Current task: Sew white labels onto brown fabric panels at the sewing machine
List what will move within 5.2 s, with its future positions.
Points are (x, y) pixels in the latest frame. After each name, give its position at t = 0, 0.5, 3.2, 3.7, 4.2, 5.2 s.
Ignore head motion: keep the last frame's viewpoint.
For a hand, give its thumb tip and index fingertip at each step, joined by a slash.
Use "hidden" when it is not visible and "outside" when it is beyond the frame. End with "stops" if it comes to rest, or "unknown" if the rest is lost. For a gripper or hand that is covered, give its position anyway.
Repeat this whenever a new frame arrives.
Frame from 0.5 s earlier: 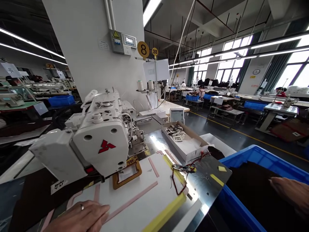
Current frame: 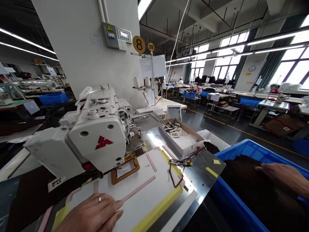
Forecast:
brown fabric panel: (251, 176) (252, 165) (139, 214) (135, 209) (134, 209) (137, 205)

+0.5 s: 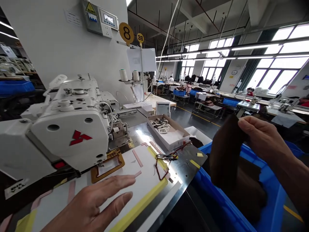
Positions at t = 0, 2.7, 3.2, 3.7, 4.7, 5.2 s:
brown fabric panel: (227, 155) (122, 210) (118, 205) (116, 205) (120, 202) (115, 200)
left hand: (125, 197)/(133, 182) (90, 210)/(97, 208) (85, 202)/(77, 215) (94, 198)/(72, 216) (90, 198)/(66, 218) unknown
right hand: (239, 119)/(237, 128) (164, 159)/(161, 155) (122, 171)/(130, 174) (123, 181)/(128, 181) (130, 164)/(137, 169) (129, 156)/(133, 159)

